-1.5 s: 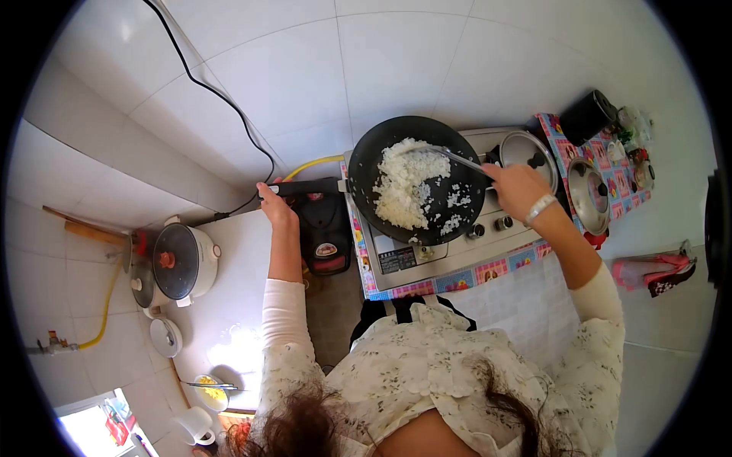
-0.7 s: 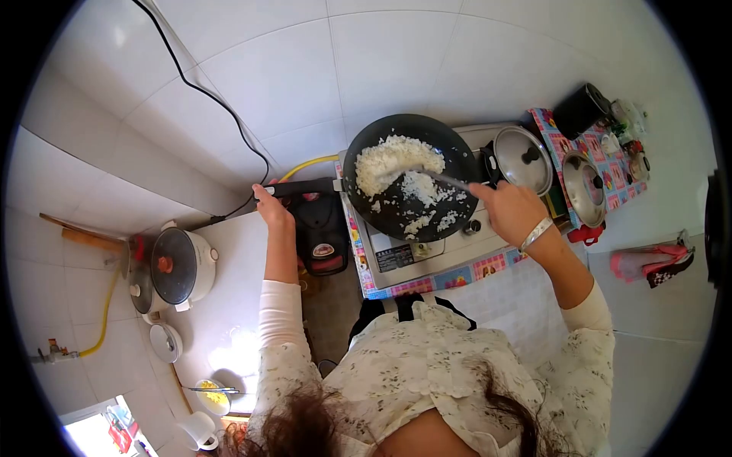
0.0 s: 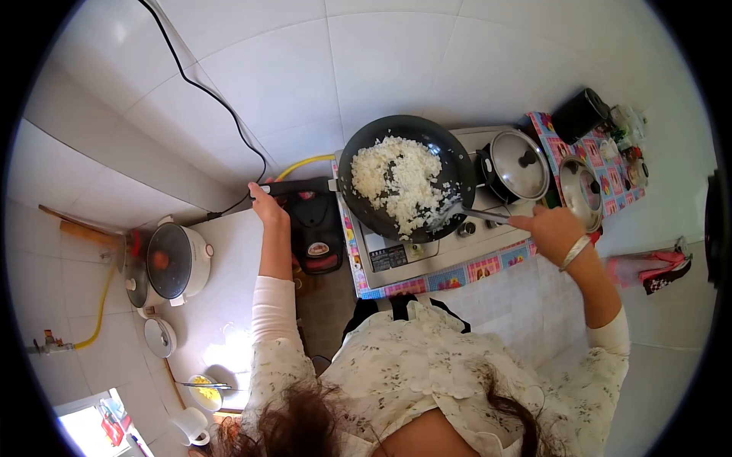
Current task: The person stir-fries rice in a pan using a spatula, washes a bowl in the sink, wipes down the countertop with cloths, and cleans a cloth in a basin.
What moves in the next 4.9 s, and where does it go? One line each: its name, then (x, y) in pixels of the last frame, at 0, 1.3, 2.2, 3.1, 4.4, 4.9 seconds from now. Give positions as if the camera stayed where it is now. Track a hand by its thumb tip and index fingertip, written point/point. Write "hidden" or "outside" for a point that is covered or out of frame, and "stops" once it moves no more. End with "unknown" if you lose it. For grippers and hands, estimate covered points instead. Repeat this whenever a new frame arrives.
metal spatula: (478, 214) (453, 187) (429, 180) (445, 176) (464, 209) (444, 161)
right hand: (535, 229)/(515, 219) (513, 184)/(489, 182) (494, 202)/(471, 188) (505, 195)/(485, 184) (523, 210)/(500, 208) (496, 181)/(476, 170)

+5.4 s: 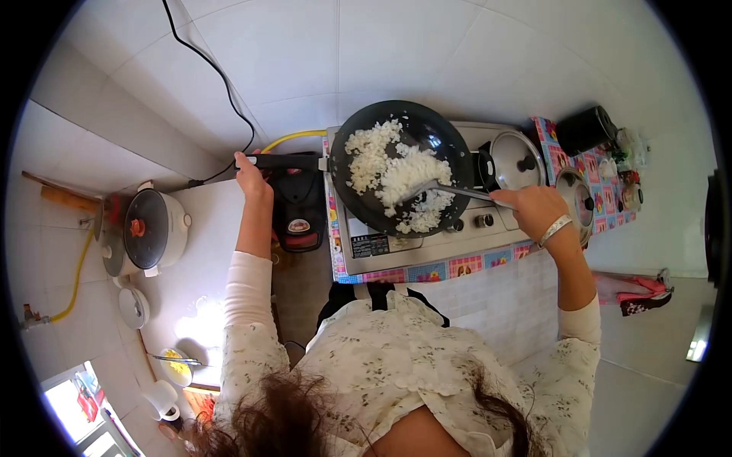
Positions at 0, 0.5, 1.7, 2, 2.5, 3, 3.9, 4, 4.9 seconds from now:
metal spatula: (457, 192) (448, 169) (440, 156) (474, 181) (446, 202) hidden hidden hidden hidden
left hand: (237, 152)/(258, 151) (238, 152)/(257, 151) (253, 207)/(256, 204) (270, 291)/(271, 286) (339, 301)/(324, 304) (404, 396)/(386, 397) (449, 452)/(456, 455) (448, 456)/outside outside
right hand: (521, 208)/(501, 195) (507, 197)/(485, 181) (496, 187)/(478, 170) (532, 207)/(514, 190) (484, 238)/(479, 213) (395, 376)/(383, 384) outside outside outside/(326, 451)

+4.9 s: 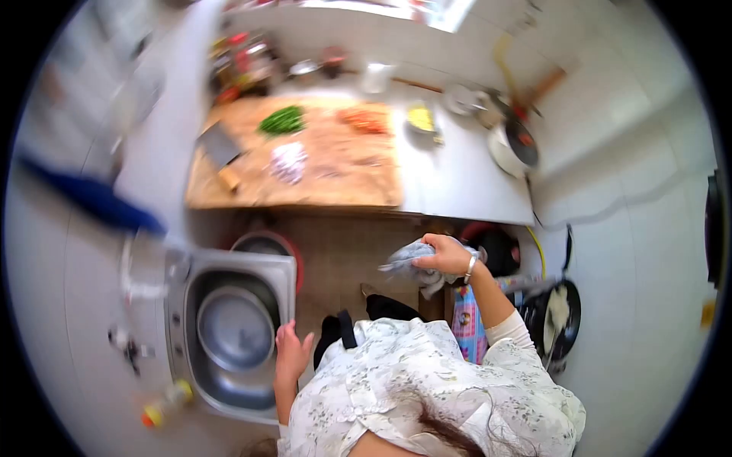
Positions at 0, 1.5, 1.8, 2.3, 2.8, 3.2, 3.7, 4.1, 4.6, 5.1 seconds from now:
gray cloth: (416, 263) (483, 108) (472, 103) (448, 86) (464, 117) (506, 121) (513, 144) (529, 178) (454, 138) (492, 171)
white bowl of scrambled egg: (421, 120) (426, 120) (426, 122) (415, 123) (420, 103) (422, 101) (428, 98) stops
pair of black chopsticks: hidden (444, 115) (444, 115) (434, 113) (436, 103) (432, 105) (437, 102) stops
left hand: (320, 335)/(300, 318) (429, 131)/(424, 127) (430, 133)/(422, 126) (423, 138)/(408, 130) (426, 116)/(416, 109) (424, 112)/(421, 107) (427, 108)/(425, 110) (448, 163)/(450, 164) (404, 235)/(412, 237) (416, 213)/(428, 211)
right hand: (429, 257)/(433, 250) (464, 122)/(462, 116) (446, 112)/(450, 104) (416, 93)/(412, 86) (435, 149)/(427, 140) (490, 142)/(490, 140) (483, 157)/(486, 148) (513, 195)/(521, 194) (417, 144)/(416, 137) (485, 183)/(482, 177)

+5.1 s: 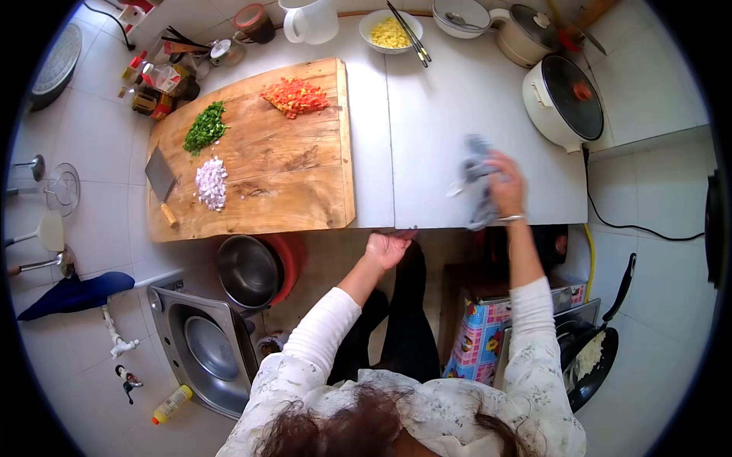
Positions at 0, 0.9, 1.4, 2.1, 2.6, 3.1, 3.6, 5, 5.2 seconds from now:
gray cloth: (480, 183) (464, 198) (288, 290) (143, 390) (81, 346) (52, 336) (59, 330) (70, 330) (70, 330)
blue cloth: (78, 295) (78, 295) (78, 295) (78, 295) (78, 295) (78, 295) (78, 295) (544, 154) (492, 173)
left hand: (384, 221)/(403, 217) (322, 253)/(348, 260) (190, 356)/(188, 333) (118, 444)/(114, 429) unknown
right hand: (492, 178)/(486, 167) (498, 198)/(464, 177) (219, 338)/(203, 326) (115, 444)/(115, 440) unknown

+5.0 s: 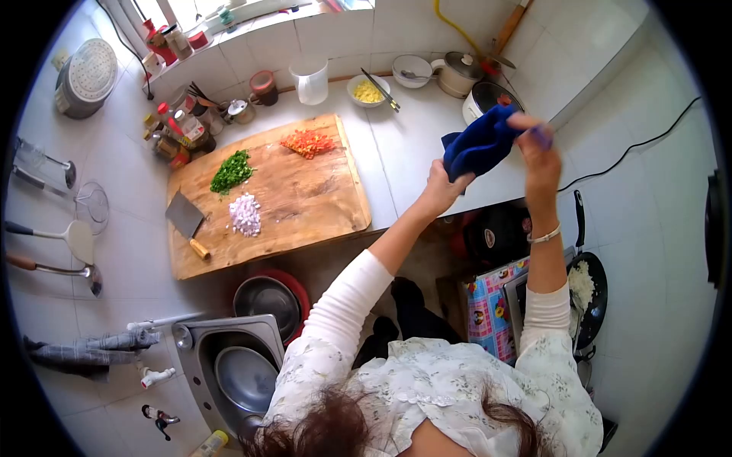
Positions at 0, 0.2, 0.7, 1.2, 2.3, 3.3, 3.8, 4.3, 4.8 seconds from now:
blue cloth: (483, 142) (456, 175) (391, 191) (381, 184) (427, 131) (447, 145) (423, 149) (505, 181) (428, 202)
white electric pot with glass lid: (489, 103) (489, 103) (489, 103) (489, 103) (489, 103) (511, 125) (505, 117) (496, 109) (493, 110)
left hand: (462, 179)/(436, 163) (415, 203)/(392, 194) (341, 223)/(347, 226) (342, 222)/(350, 231) (392, 190)/(395, 189) (517, 149)/(515, 154) (500, 139)/(498, 141) (481, 119)/(480, 123) (397, 215)/(402, 217)
right hand: (513, 142)/(503, 127) (472, 192)/(466, 179) (366, 170)/(361, 159) (369, 171)/(364, 157) (444, 112)/(454, 105) (468, 121)/(474, 118) (433, 127)/(437, 115) (514, 168)/(521, 156) (429, 193)/(442, 177)

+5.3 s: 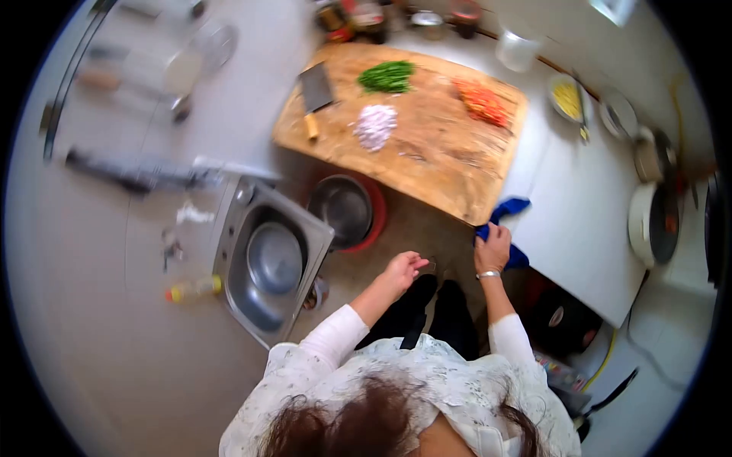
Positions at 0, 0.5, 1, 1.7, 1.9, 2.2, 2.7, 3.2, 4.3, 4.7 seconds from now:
blue cloth: (503, 232) (337, 296) (256, 360) (228, 348) (228, 340) (231, 331) (227, 328) (233, 297) (269, 269) (270, 268)
steel wool scourer: hidden hidden (243, 299) (260, 279) (255, 265) (249, 263) (224, 238) (227, 225) stops
left hand: (417, 254)/(420, 256) (320, 309)/(344, 290) (245, 369)/(252, 348) (222, 360)/(229, 347) (220, 351)/(228, 338) (223, 343)/(231, 329) (216, 338)/(225, 322) (222, 296)/(233, 287) (272, 269)/(277, 261) (250, 272)/(266, 268)
right hand: (481, 235)/(490, 223) (337, 286)/(330, 282) (267, 305)/(262, 300) (256, 280)/(263, 276) (252, 269)/(256, 264) (247, 264)/(248, 262) (226, 240)/(218, 239) (226, 281)/(223, 272) (251, 263)/(262, 257) (264, 254)/(270, 246)

